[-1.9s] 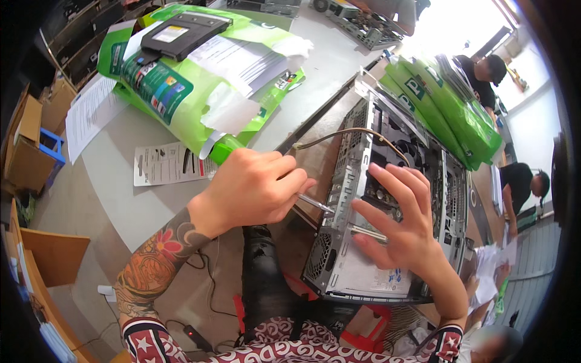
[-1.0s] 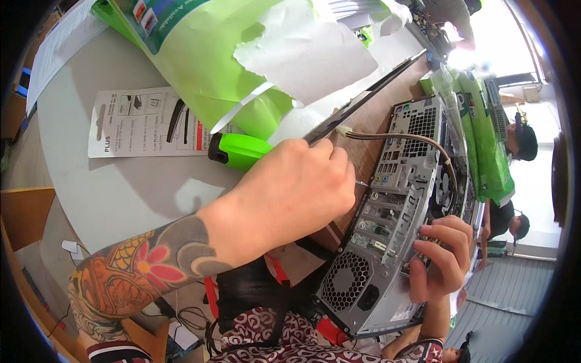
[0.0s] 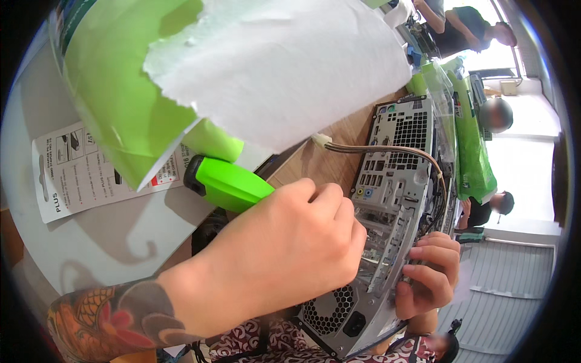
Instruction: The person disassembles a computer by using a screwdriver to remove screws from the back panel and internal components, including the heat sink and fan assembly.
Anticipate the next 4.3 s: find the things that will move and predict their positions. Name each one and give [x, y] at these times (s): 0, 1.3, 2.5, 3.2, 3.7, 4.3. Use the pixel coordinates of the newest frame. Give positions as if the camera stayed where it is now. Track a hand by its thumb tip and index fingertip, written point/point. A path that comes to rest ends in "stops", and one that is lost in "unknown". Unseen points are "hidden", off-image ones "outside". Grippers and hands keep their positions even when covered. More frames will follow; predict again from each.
green-handled screwdriver: [277, 205] [275, 243] [284, 272] [297, 283] [270, 248] hidden
left hand: [315, 241]/[320, 230] [300, 302]/[316, 284] [307, 289]/[332, 278] [320, 297]/[325, 288] [268, 268]/[289, 242] [279, 274]/[295, 268]
right hand: [392, 282]/[404, 269] [395, 276]/[407, 261] [374, 272]/[388, 265] [373, 268]/[389, 261] [366, 262]/[384, 256] [355, 252]/[370, 242]

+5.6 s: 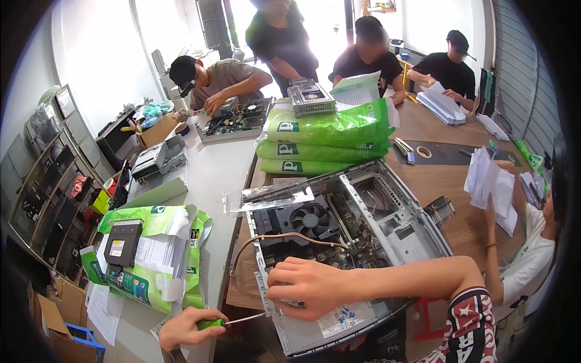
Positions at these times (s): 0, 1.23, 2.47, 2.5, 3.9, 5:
green-handled screwdriver: [218, 324] [222, 322] outside outside [237, 336] [237, 342]
left hand: [226, 331]/[226, 322] [231, 324]/[234, 327] outside outside [247, 355]/[240, 342] [245, 358]/[244, 347]
right hand: [282, 305]/[276, 297] [280, 306]/[273, 297] [343, 362]/[321, 359] [338, 362]/[315, 358] [326, 307]/[305, 295] [319, 309]/[300, 303]

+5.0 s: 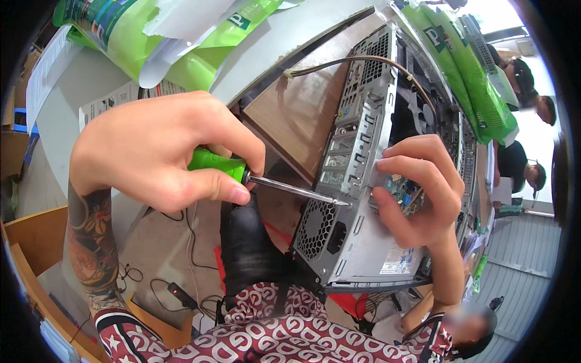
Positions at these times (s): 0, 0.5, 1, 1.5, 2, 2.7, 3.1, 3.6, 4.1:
green-handled screwdriver: [236, 171] [237, 173] [235, 182] [231, 187] [220, 177] [221, 183] [204, 174] [213, 172] [241, 185]
left hand: [236, 208]/[241, 186] [239, 209]/[243, 183] [224, 213]/[235, 190] [212, 202]/[240, 184] [198, 201]/[237, 183] [235, 202]/[250, 191] [211, 200]/[223, 186] [217, 192]/[222, 183] [236, 203]/[238, 191]
right hand: [379, 187]/[385, 165] [380, 188]/[385, 165] [375, 191]/[378, 144] [366, 198]/[357, 132] [363, 199]/[351, 132] [342, 195]/[326, 136] [337, 191]/[322, 135] [342, 201]/[331, 143] [375, 200]/[362, 151]

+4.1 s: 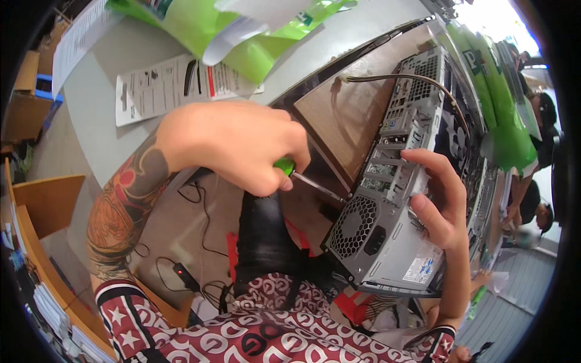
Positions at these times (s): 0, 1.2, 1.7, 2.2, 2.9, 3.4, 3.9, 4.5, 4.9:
green-handled screwdriver: [284, 167] [288, 161] [297, 167] [295, 178] [292, 183] [294, 183] [294, 184] [291, 175] [286, 187]
left hand: [277, 184]/[279, 173] [279, 177]/[279, 164] [296, 187]/[302, 179] [275, 192]/[301, 180] [272, 198]/[293, 187] [272, 197]/[288, 183] [270, 198]/[287, 183] [259, 196]/[288, 181] [261, 207]/[292, 185]
right hand: [412, 201]/[405, 154] [415, 205]/[410, 160] [412, 205]/[407, 162] [410, 208]/[401, 170] [411, 208]/[399, 167] [411, 207]/[399, 167] [408, 209]/[400, 165] [401, 214]/[401, 151] [399, 214]/[401, 154]

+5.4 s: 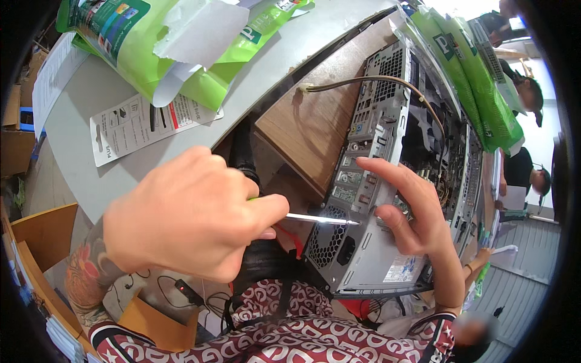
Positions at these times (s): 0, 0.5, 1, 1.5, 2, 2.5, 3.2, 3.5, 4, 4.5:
green-handled screwdriver: [254, 205] [258, 211] [252, 210] [251, 205] [255, 178] [257, 193] [246, 190] [251, 192] [252, 187] [253, 193]
left hand: [243, 231]/[257, 217] [250, 231]/[236, 219] [251, 221]/[239, 218] [246, 222]/[234, 215] [247, 201]/[235, 188] [256, 203]/[250, 199] [245, 200]/[236, 195] [248, 203]/[236, 198] [251, 197]/[237, 193] [253, 198]/[243, 195]
right hand: [371, 213]/[364, 159] [371, 212]/[363, 164] [373, 209]/[363, 163] [370, 206]/[361, 162] stops

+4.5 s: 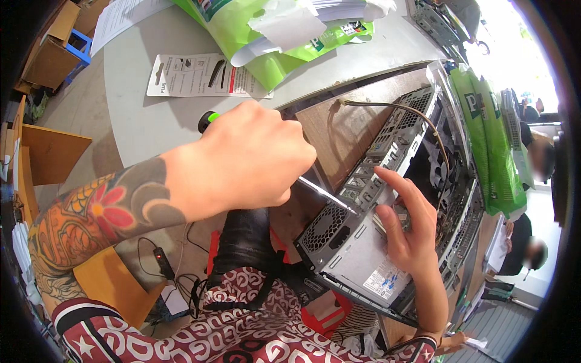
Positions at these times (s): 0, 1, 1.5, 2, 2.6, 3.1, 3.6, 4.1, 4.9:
green-handled screwdriver: [278, 165] [272, 169] [274, 170] [277, 171] [275, 168] [275, 166] [279, 161] [289, 162] [292, 167]
left hand: [276, 170]/[269, 164] [272, 176]/[263, 171] [272, 175]/[263, 172] [275, 175]/[269, 173] [285, 168]/[264, 174] [291, 155]/[263, 167] [275, 173]/[267, 162] [279, 176]/[275, 164] [307, 164]/[280, 172]

